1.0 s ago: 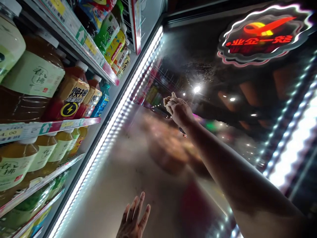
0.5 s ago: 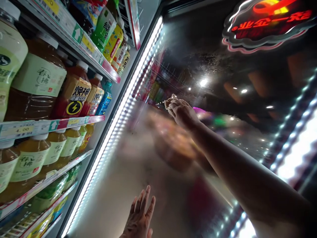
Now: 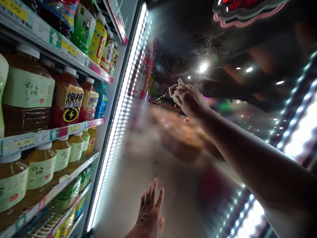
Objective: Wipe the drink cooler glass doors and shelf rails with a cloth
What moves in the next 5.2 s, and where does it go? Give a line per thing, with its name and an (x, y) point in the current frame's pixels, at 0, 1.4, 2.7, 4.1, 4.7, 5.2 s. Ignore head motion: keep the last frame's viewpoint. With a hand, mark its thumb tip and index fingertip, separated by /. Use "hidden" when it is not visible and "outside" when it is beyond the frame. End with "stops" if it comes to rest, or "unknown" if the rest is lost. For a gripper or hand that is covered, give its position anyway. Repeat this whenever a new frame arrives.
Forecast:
crumpled beige cloth: (176, 89) (196, 95) (207, 115) (248, 128) (266, 138) (263, 150)
left hand: (158, 221)/(161, 188) (153, 218)/(159, 187) (152, 216)/(160, 188) stops
right hand: (175, 95)/(171, 99) (191, 101)/(188, 100) (207, 121)/(201, 116) (237, 144)/(230, 133) (253, 154)/(246, 141) (259, 165)/(245, 148)

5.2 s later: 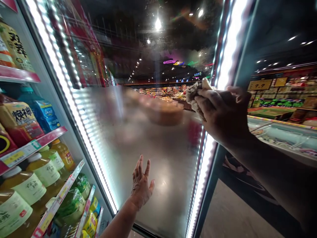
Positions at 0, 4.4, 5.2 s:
crumpled beige cloth: (199, 92) (109, 77) (100, 80)
left hand: (149, 179)/(149, 160) (147, 188)/(147, 164) (148, 190)/(147, 165)
right hand: (198, 106)/(188, 97) (108, 87)/(103, 81) (98, 93)/(95, 85)

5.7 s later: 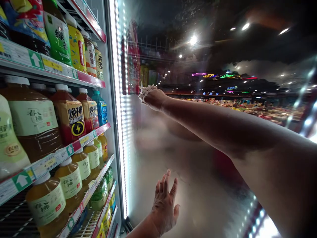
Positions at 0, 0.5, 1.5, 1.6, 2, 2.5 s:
crumpled beige cloth: (146, 93) (141, 89) (132, 93) (132, 87) (130, 89) (126, 92)
right hand: (141, 100)/(141, 95) (137, 98)/(137, 94) (130, 100)/(132, 97) (129, 95)/(130, 92) (128, 96)/(128, 93) (123, 98)/(125, 95)

